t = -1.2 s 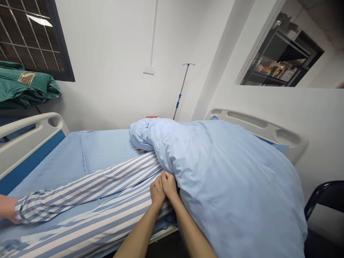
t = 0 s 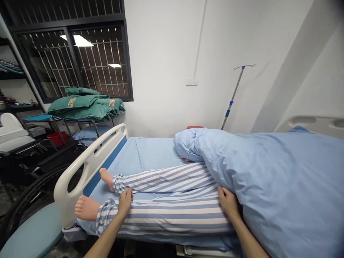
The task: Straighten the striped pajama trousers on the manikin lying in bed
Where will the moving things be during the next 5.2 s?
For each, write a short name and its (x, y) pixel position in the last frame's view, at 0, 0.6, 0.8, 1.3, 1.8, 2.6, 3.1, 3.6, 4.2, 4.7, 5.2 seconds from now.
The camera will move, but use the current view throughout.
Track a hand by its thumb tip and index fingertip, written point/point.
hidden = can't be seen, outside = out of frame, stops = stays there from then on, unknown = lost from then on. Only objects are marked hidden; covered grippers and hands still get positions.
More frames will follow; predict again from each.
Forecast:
left hand: (131, 188)/(133, 197) (123, 200)/(126, 198) (123, 203)/(127, 199) (121, 203)/(124, 197) (123, 200)/(126, 197) (129, 197)/(132, 195) (129, 201)/(133, 195) (133, 189)/(135, 196) (137, 191)/(139, 196) (136, 199)/(140, 193) unknown
right hand: (219, 188)/(223, 197) (202, 192)/(207, 200) (171, 193)/(173, 202) (121, 193)/(121, 203) (124, 193)/(122, 202) (129, 190)/(128, 199) (131, 191)/(130, 200) (136, 189)/(132, 198) (138, 188)/(135, 197) (139, 186)/(138, 195) (142, 189)/(140, 197)

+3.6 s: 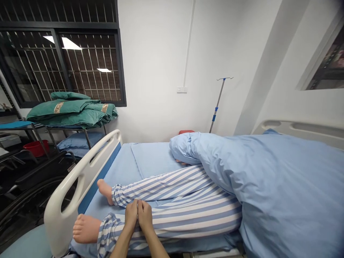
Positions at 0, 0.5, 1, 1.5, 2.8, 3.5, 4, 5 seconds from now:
left hand: (136, 199)/(139, 208) (141, 201)/(143, 207) (140, 210)/(143, 203) unknown
right hand: (140, 200)/(136, 209) (143, 198)/(140, 208) (144, 195)/(144, 205) (147, 199)/(145, 208) (153, 197)/(151, 206) (156, 196)/(151, 204) (158, 196)/(156, 205) (159, 195)/(156, 204)

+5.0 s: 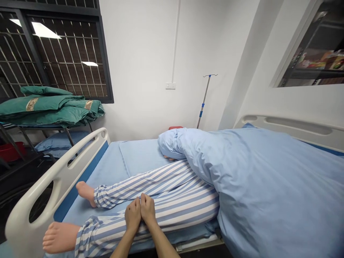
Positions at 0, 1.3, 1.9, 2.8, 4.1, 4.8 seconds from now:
left hand: (138, 198)/(141, 203) (144, 196)/(148, 199) (146, 193)/(150, 199) (151, 195)/(155, 200) (159, 196)/(161, 199) (162, 197)/(161, 198)
right hand: (142, 193)/(140, 202) (147, 192)/(146, 201) (150, 191)/(147, 200) (145, 193)/(145, 191) (163, 188)/(163, 197) (165, 188)/(165, 198)

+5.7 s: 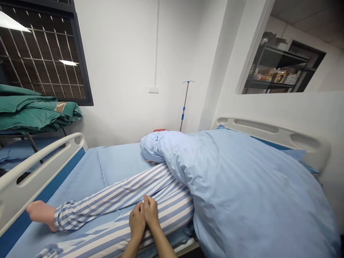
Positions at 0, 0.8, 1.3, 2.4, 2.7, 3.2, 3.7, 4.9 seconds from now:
left hand: (142, 201)/(145, 208) (143, 203)/(145, 208) (145, 201)/(147, 209) (152, 200)/(154, 203) (153, 201)/(155, 203) (159, 187)/(164, 193) unknown
right hand: (145, 195)/(145, 205) (145, 195)/(144, 204) (148, 195)/(146, 203) (155, 190)/(157, 201) (158, 193)/(157, 201) (164, 187)/(164, 196) (163, 186)/(165, 196) (171, 185)/(173, 193)

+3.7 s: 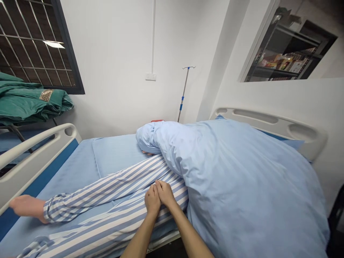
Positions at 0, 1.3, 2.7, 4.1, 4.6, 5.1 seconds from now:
blue and white striped pajama trousers: (124, 202) (127, 199) (129, 198) (127, 205) (130, 204) (124, 210)
right hand: (157, 180)/(158, 189) (165, 178)/(167, 186) (172, 174)/(172, 181) (172, 177)/(175, 183) (166, 182)/(168, 188) (146, 196)/(149, 200)

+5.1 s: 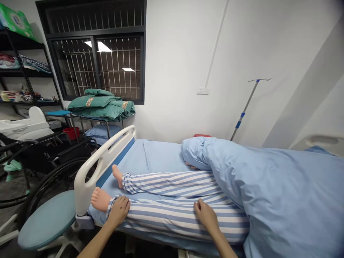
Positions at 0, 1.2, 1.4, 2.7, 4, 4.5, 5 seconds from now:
blue and white striped pajama trousers: (175, 204) (173, 205) (173, 203) (172, 193) (170, 190) (175, 194) (170, 189)
manikin's right leg: (159, 183) (159, 183) (159, 183) (157, 177) (157, 166) (157, 182) (160, 164)
left hand: (127, 204)/(129, 204) (126, 212)/(130, 203) (129, 207)/(131, 201) (124, 172)/(123, 173) (129, 157)/(122, 154) unknown
right hand: (195, 203)/(197, 208) (128, 202)/(126, 198) (132, 201)/(131, 198) (128, 184)/(130, 174) (129, 166)/(134, 156) (129, 188)/(130, 178) (132, 160)/(136, 151)

